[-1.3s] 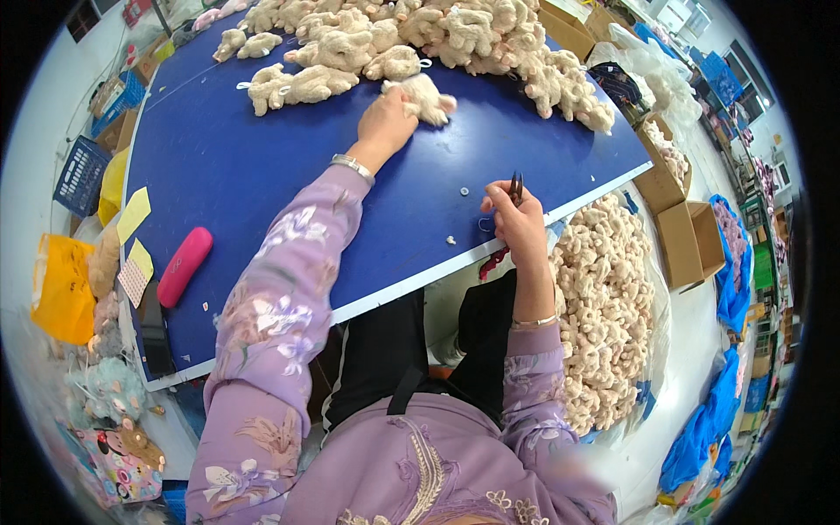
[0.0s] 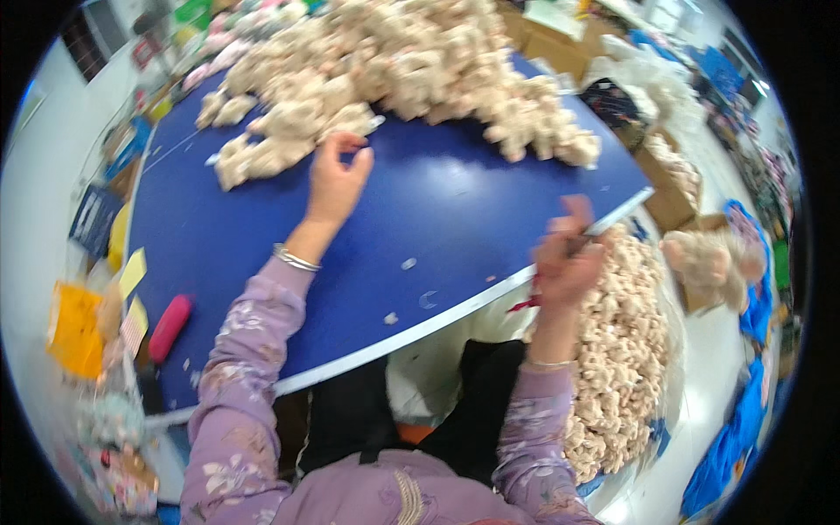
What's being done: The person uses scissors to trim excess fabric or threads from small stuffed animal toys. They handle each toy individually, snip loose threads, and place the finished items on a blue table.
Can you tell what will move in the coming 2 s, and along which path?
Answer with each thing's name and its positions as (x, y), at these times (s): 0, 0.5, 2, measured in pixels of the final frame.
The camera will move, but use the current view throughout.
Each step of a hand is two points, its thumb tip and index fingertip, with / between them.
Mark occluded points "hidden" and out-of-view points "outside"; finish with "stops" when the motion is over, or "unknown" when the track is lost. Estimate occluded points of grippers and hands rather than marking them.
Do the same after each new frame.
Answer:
small thread snips with red ribbon: (576, 243) hidden (444, 208)
cream plush toy: (349, 123) (409, 164) hidden
left hand: (368, 155)/(355, 139) (395, 155)/(401, 150) (410, 178)/(420, 187)
right hand: (591, 220)/(551, 203) (466, 194)/(471, 196) (440, 225)/(436, 212)

